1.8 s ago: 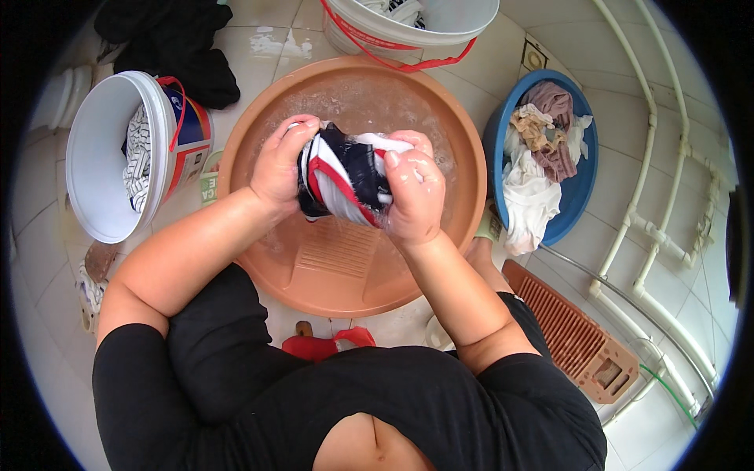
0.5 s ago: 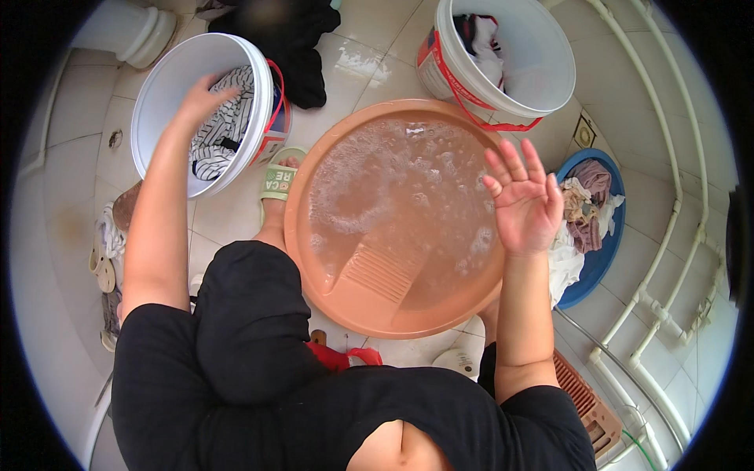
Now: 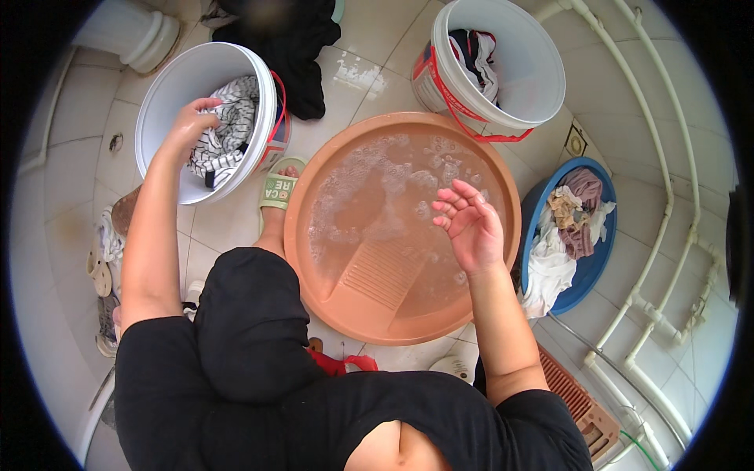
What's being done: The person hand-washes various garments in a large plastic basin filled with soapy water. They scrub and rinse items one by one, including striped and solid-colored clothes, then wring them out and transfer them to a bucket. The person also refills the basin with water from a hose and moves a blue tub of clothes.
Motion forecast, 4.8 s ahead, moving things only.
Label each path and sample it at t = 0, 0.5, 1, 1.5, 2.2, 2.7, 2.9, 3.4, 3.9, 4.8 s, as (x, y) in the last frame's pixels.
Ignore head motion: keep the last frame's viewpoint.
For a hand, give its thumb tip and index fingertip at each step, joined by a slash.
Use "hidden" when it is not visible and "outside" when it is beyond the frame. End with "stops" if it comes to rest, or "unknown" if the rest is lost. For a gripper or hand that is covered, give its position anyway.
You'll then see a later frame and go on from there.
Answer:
white garment with thin black stripes: (224, 132) (388, 201) (416, 207) (401, 202) (414, 237) (381, 221) (380, 219) (398, 209) (412, 222) (396, 224)
left hand: (217, 125)/(222, 106) (302, 236)/(354, 164) (371, 227)/(385, 200) (369, 217)/(397, 179) (411, 293)/(429, 267) (354, 197)/(373, 176) (375, 187)/(380, 167) (415, 180)/(431, 204) (383, 198)/(406, 179) (382, 217)/(364, 205)
right hand: (480, 196)/(455, 182) (450, 186)/(416, 161) (457, 236)/(474, 227) (416, 232)/(423, 210) (473, 241)/(476, 212) (420, 242)/(440, 210) (434, 213)/(455, 199) (374, 234)/(381, 225) (468, 223)/(479, 214) (430, 213)/(443, 198)

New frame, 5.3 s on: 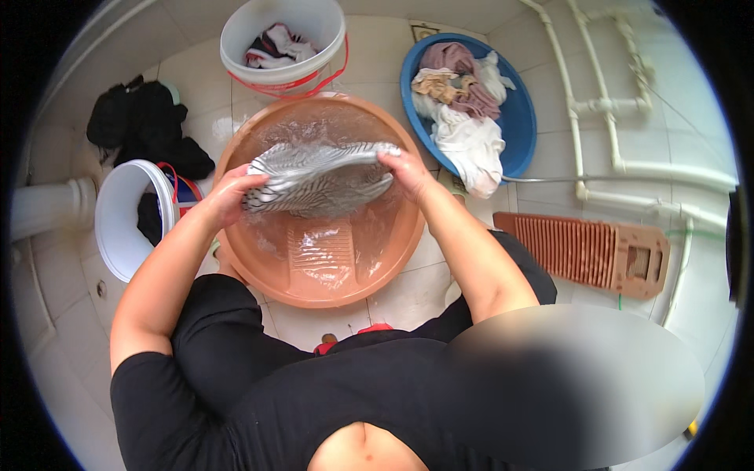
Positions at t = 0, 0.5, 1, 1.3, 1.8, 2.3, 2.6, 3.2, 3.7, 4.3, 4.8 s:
white garment with thin black stripes: (320, 177) (323, 135) (318, 171) (310, 180) (319, 184) (296, 139) (333, 179) (346, 159) (328, 184) (345, 186) (348, 243)
left hand: (270, 175)/(277, 168) (188, 131)/(186, 109) (295, 216)/(285, 178) (273, 222)/(269, 183) (273, 228)/(262, 203) (314, 219)/(302, 166) (375, 338)/(366, 286) (245, 157)/(322, 136) (371, 242)/(377, 196) (315, 160)/(345, 164) (356, 215)/(364, 205)
right hand: (378, 157)/(372, 157) (485, 122)/(468, 109) (364, 202)/(361, 173) (360, 191)/(363, 178) (371, 217)/(382, 214) (355, 168)/(356, 179) (383, 150)/(331, 163) (367, 209)/(327, 166) (395, 174)/(326, 193) (386, 209)/(385, 207) (333, 310)/(350, 306)

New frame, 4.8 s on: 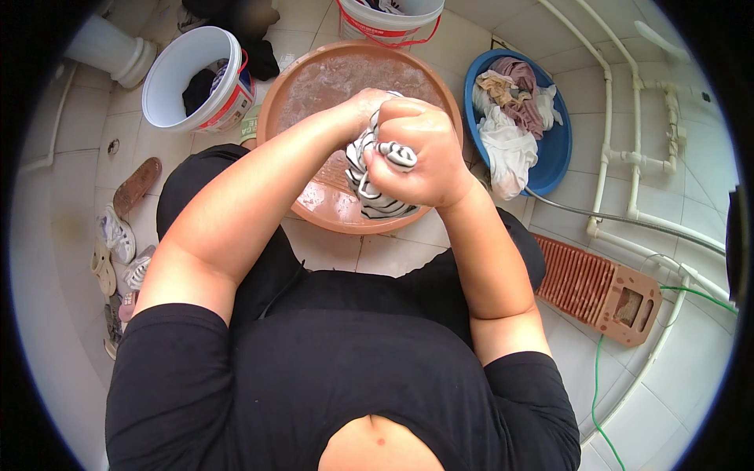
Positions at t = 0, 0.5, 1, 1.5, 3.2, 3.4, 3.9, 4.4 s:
white garment with thin black stripes: (377, 171) (380, 157) (447, 37) (394, 14) stops
purple and white striped garment: (220, 75) (220, 75) (220, 75) (231, 96) (362, 118) (358, 123) (335, 103) (356, 115)
black garment: (198, 91) (198, 91) (198, 91) (204, 106) (344, 121) (338, 122) (344, 87) (344, 87)
left hand: (407, 125)/(415, 124) (399, 99)/(395, 106) outside/(232, 1) (232, 92)/(206, 80) (322, 127)/(336, 102) (302, 129)/(333, 110) (329, 70)/(348, 87) (336, 94)/(325, 87)
right hand: (373, 152)/(391, 152) (389, 137)/(395, 136) (489, 27)/(456, 2) (423, 70)/(417, 76) (374, 132)/(383, 107) (377, 133)/(389, 109) (334, 110)/(329, 102) (394, 97)/(397, 91)

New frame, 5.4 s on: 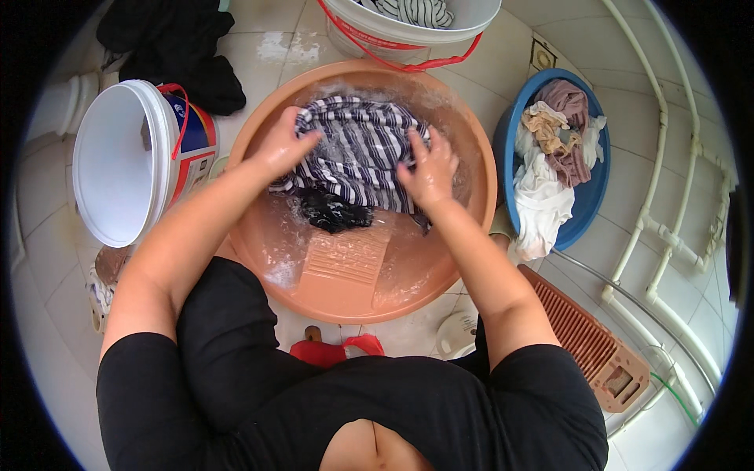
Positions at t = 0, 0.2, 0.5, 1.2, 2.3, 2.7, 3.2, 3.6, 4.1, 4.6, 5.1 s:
purple and white striped garment: (357, 155) (359, 171) (362, 162) (362, 165) (389, 162) (403, 235) (342, 186) (354, 183) (331, 226) (385, 138) (392, 7)
black garment: (333, 211) (333, 211) (333, 211) (333, 211) (333, 211) (333, 211) (333, 211) (333, 211) (333, 211) (333, 211) (349, 164)
left hand: (317, 134)/(307, 113) (315, 187)/(325, 140) (327, 178)/(322, 147) (306, 161)/(293, 138) (332, 166)/(342, 140) (369, 303)/(400, 288) (272, 130)/(335, 105) (327, 142)/(336, 139) (348, 168)/(356, 186) (292, 92)/(341, 91) (318, 201)/(324, 170)
right hand: (403, 165)/(412, 132) (389, 190)/(401, 149) (385, 166)/(408, 152) (431, 158)/(443, 142) (449, 156)/(438, 146) (444, 162)/(378, 165) (369, 176)/(326, 173) (414, 145)/(364, 145) (333, 227)/(357, 228) (464, 90)/(425, 81) (382, 145)/(382, 117)

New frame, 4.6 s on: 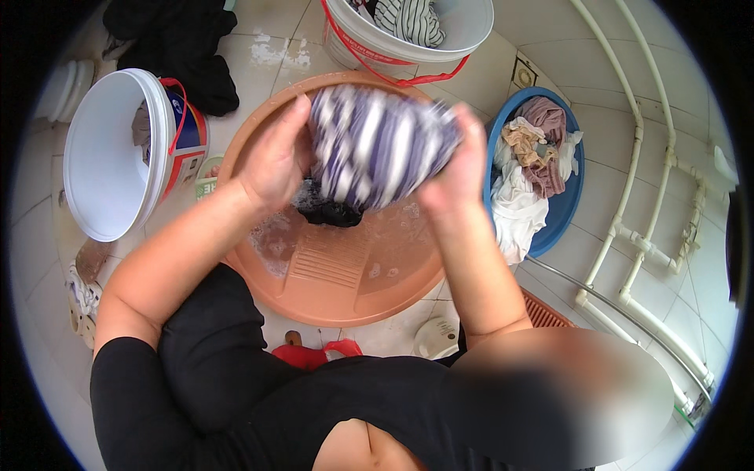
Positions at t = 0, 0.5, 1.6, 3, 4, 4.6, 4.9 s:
purple and white striped garment: (377, 147) outside stops
black garment: (328, 206) (338, 171) (357, 183) (398, 215) (402, 190) (408, 218) (506, 449)
left hand: (301, 97)/(343, 100) (306, 205)/(313, 175) (306, 179)/(303, 154) (294, 154)/(296, 118) (428, 342)/(421, 282) (417, 302)/(400, 242) (367, 301)/(386, 214)
right hand: (457, 108)/(422, 97) (370, 154)/(372, 127) (442, 166)/(443, 163) (439, 230)/(439, 234) (418, 216)/(438, 190) (398, 254)/(400, 236) (577, 407)/(566, 395)

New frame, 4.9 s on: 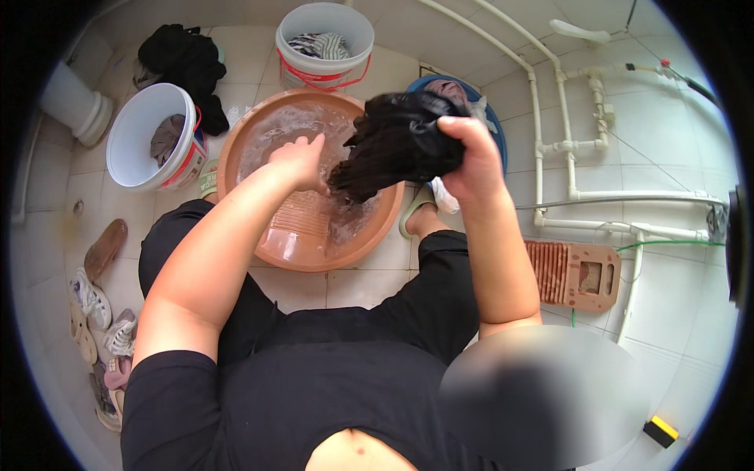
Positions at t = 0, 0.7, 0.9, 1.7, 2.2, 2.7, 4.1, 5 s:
black garment: (395, 144) (330, 138) (343, 168) (320, 140) (346, 173) (341, 179) (330, 41) (330, 41)
taupe garment: (167, 139) (167, 139) (167, 139) (167, 139) (167, 139) (167, 139) hidden (178, 174)
left hand: (319, 193)/(321, 135) (356, 145)/(359, 111) (368, 169)/(378, 142) (291, 86)/(321, 80) (321, 131)/(335, 139) (334, 147)/(341, 156) (207, 32)/(232, 34) (167, 160)/(164, 170)
right hand: (444, 120)/(422, 113) (383, 151)/(369, 173) (412, 145)/(362, 136) (417, 121)/(354, 118) (364, 146)/(363, 143) (343, 169)/(353, 159) (369, 115)/(355, 116) (349, 165)/(343, 170)

